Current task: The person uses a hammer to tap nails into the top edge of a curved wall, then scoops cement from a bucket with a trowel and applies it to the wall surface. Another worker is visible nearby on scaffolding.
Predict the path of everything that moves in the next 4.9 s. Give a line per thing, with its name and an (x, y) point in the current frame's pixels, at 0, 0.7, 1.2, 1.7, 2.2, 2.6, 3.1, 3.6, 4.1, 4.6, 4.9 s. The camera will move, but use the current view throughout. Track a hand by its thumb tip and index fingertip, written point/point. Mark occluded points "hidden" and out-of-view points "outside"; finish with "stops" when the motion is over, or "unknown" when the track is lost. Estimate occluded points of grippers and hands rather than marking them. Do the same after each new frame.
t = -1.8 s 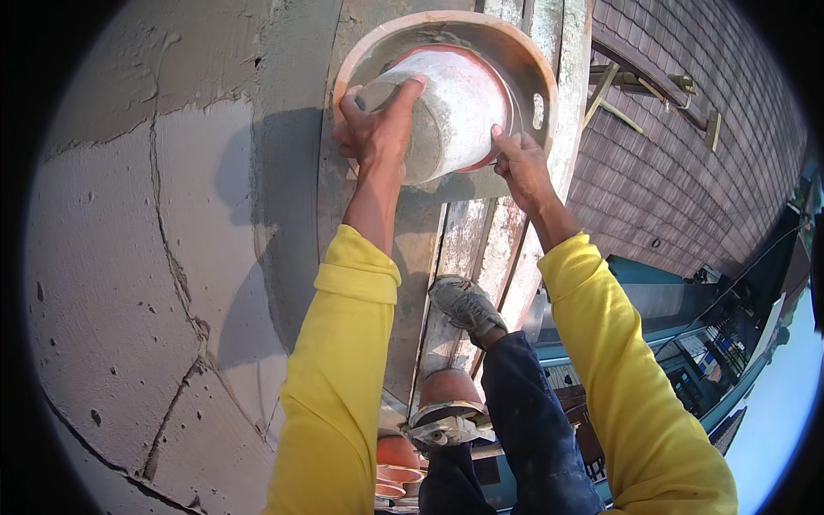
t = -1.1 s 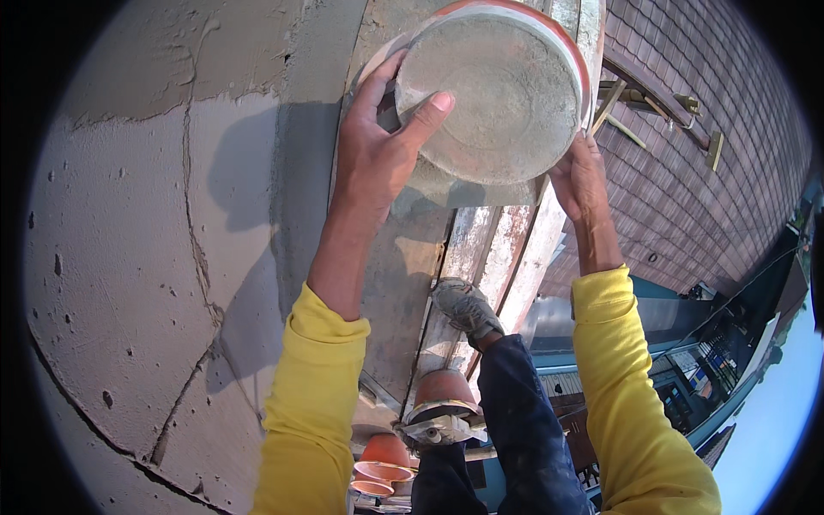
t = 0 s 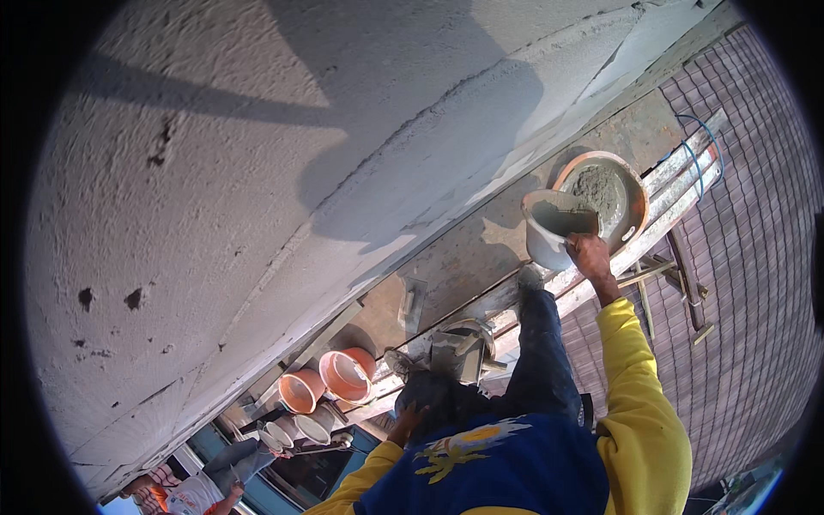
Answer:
white bucket with red rim: (559, 228) (390, 326) (325, 425) (336, 418) stops
grey-white bucket with wire handle: (313, 427) (313, 427) (313, 427) (313, 427) (313, 427) (313, 427) (313, 427) (313, 427) (313, 427) (313, 430) (315, 446)
left hand: (436, 431)/(422, 421) (407, 402)/(388, 403) (396, 412)/(391, 412) (384, 420)/(388, 419) (391, 413)/(393, 412) (390, 416)/(392, 413) (379, 423)/(385, 420) unknown
right hand: (569, 244)/(571, 245) (410, 332)/(411, 325) (334, 425)/(332, 422) (344, 415)/(345, 416) (316, 418)/(315, 412) (293, 408)/(295, 403) (299, 428)/(296, 422) (304, 432)/(291, 426) (302, 432)/(289, 425) (307, 446)/(302, 441) (302, 461)/(302, 457)

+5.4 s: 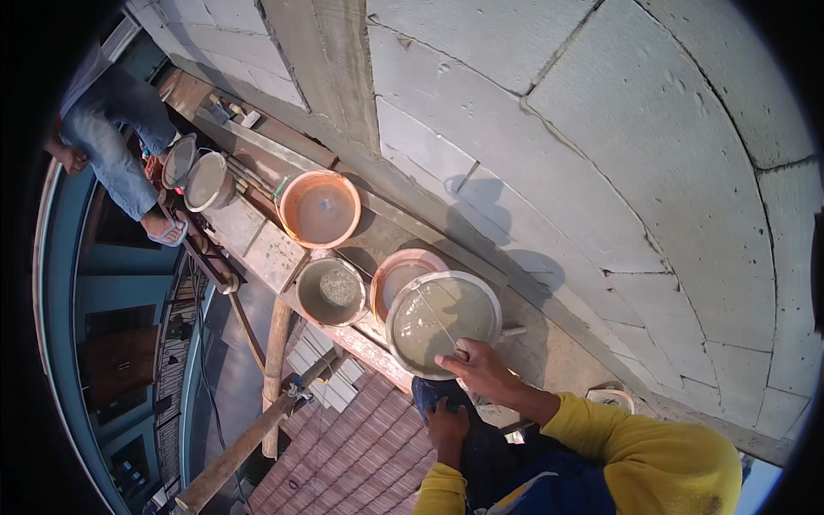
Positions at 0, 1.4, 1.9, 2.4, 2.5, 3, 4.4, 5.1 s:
grey-white bucket with wire handle: (443, 324) (613, 419) (611, 421) (619, 435) (617, 438) (616, 434) (606, 438) (554, 364)
left hand: (463, 407)/(442, 398) (615, 394)/(608, 403) (635, 411)/(622, 407) (643, 439)/(644, 420) (639, 441)/(644, 423) (642, 438)/(645, 421) (523, 400)/(517, 376) (474, 394)/(471, 360)
right hand: (437, 357)/(463, 365) (651, 440)/(641, 447) (619, 439)/(612, 446) (617, 459)/(612, 458) (614, 461)/(611, 458) (612, 456)/(608, 451) (609, 437)/(606, 442) (569, 378)/(573, 369)

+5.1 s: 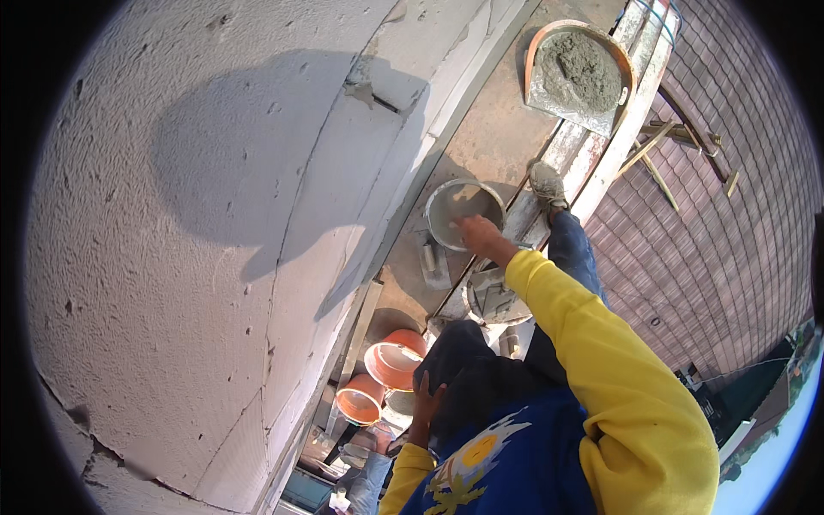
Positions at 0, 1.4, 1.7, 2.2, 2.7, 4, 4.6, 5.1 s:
steel trowel with wooden handle: hidden (343, 502) (359, 509) (405, 342) (608, 169) (745, 73) (651, 46) (634, 54)
left hand: (446, 383)/(425, 366) (358, 496)/(366, 477) (363, 480)/(364, 475) (431, 384)/(443, 380) (558, 280)/(548, 273) (635, 164)/(605, 159) (544, 86)/(536, 98) (527, 44)/(522, 59)
right hand: (468, 231)/(459, 220) (517, 273)/(508, 249) (559, 292)/(562, 268) (516, 331)/(524, 312) (600, 216)/(590, 228) (744, 108)/(744, 117) (646, 63)/(649, 72) (628, 62)/(628, 77)

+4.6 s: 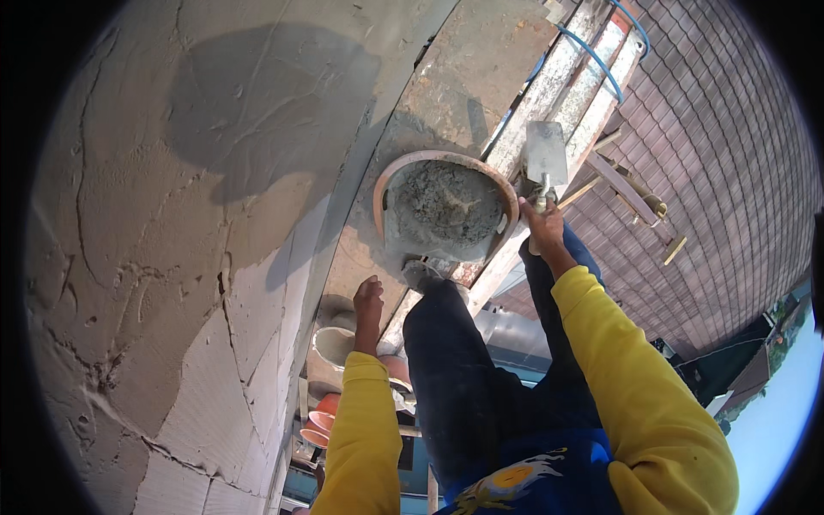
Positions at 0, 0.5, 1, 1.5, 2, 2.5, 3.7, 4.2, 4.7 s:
orange cut-away mortar tub: (445, 206) (445, 202) (453, 173) (492, 98) stops
steel trowel with wooden handle: (546, 157) (527, 155) (537, 136) (579, 58) (519, 137) (506, 137) (551, 113) (515, 153) (529, 138)
left hand: (375, 276)/(377, 274) (376, 184)/(377, 196) (395, 145)/(387, 171) (430, 50)/(409, 67) (467, 262)/(443, 253) (458, 310)/(435, 301) (456, 315)/(439, 308) (455, 312)/(439, 306) (462, 334)/(436, 314)
right hand: (522, 201)/(533, 198) (506, 184)/(511, 191) (516, 159)/(530, 176) (561, 69)/(568, 86) (517, 169)/(530, 179) (499, 161)/(507, 173) (528, 151)/(537, 154) (503, 172)/(494, 185) (523, 165)/(517, 181)

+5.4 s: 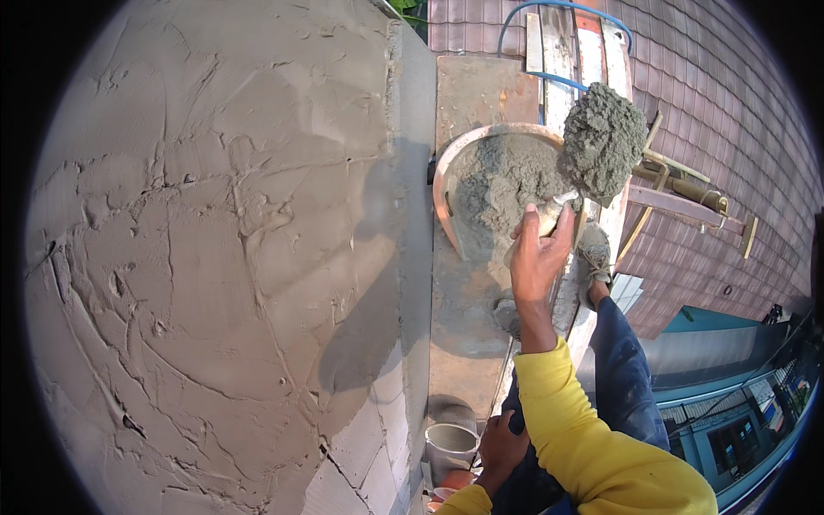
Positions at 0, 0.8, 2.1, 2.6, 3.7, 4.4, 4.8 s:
steel trowel with wooden handle: (599, 148) (555, 241) (330, 157) (560, 190) (363, 160) (531, 173) (544, 123)
left hand: (531, 424)/(509, 413) (529, 430)/(509, 419) (536, 419)/(515, 410) (535, 426)/(516, 416) (534, 458)/(517, 428) (543, 436)/(522, 421) (546, 425)/(522, 411)
right hand: (527, 208)/(538, 201) (541, 263)/(547, 267) (369, 213)/(379, 186) (555, 216)/(563, 220) (374, 237)/(398, 206) (521, 209)/(530, 207) (529, 196)/(530, 198)

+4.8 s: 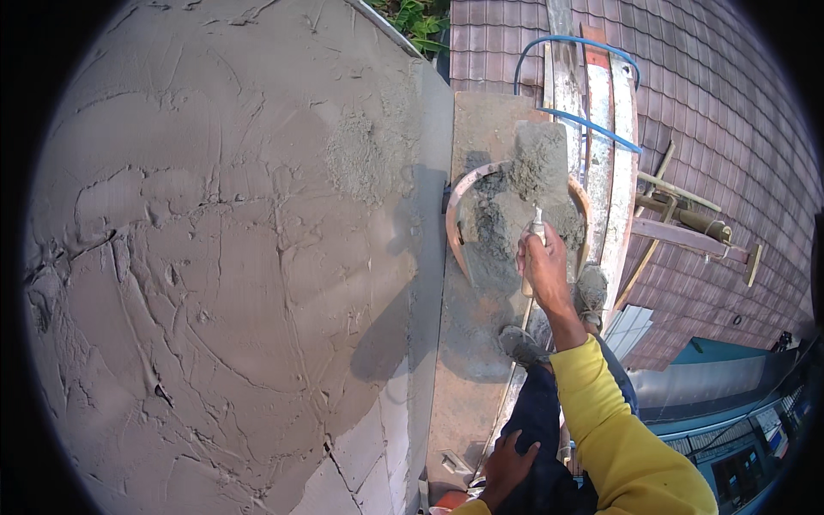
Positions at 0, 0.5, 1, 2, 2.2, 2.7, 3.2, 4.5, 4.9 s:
steel trowel with wooden handle: (539, 165) (368, 169) (551, 240) (522, 57) (357, 121) (532, 204) (564, 179) (551, 214) (581, 181)
left hand: (538, 444)/(517, 431) (538, 443)/(517, 429) (541, 451)/(522, 438) (536, 435)/(516, 424) (538, 435)/(519, 428) (532, 444)/(516, 434) (529, 435)/(512, 425) (530, 447)/(516, 437) (521, 443)/(506, 430)
right hand: (524, 232)/(526, 233) (407, 216)/(420, 196) (549, 259)/(559, 259) (467, 109)/(491, 101) (371, 190)/(386, 164) (538, 228)/(544, 236) (551, 233)/(550, 239) (547, 251)/(553, 254) (559, 252)/(557, 253)

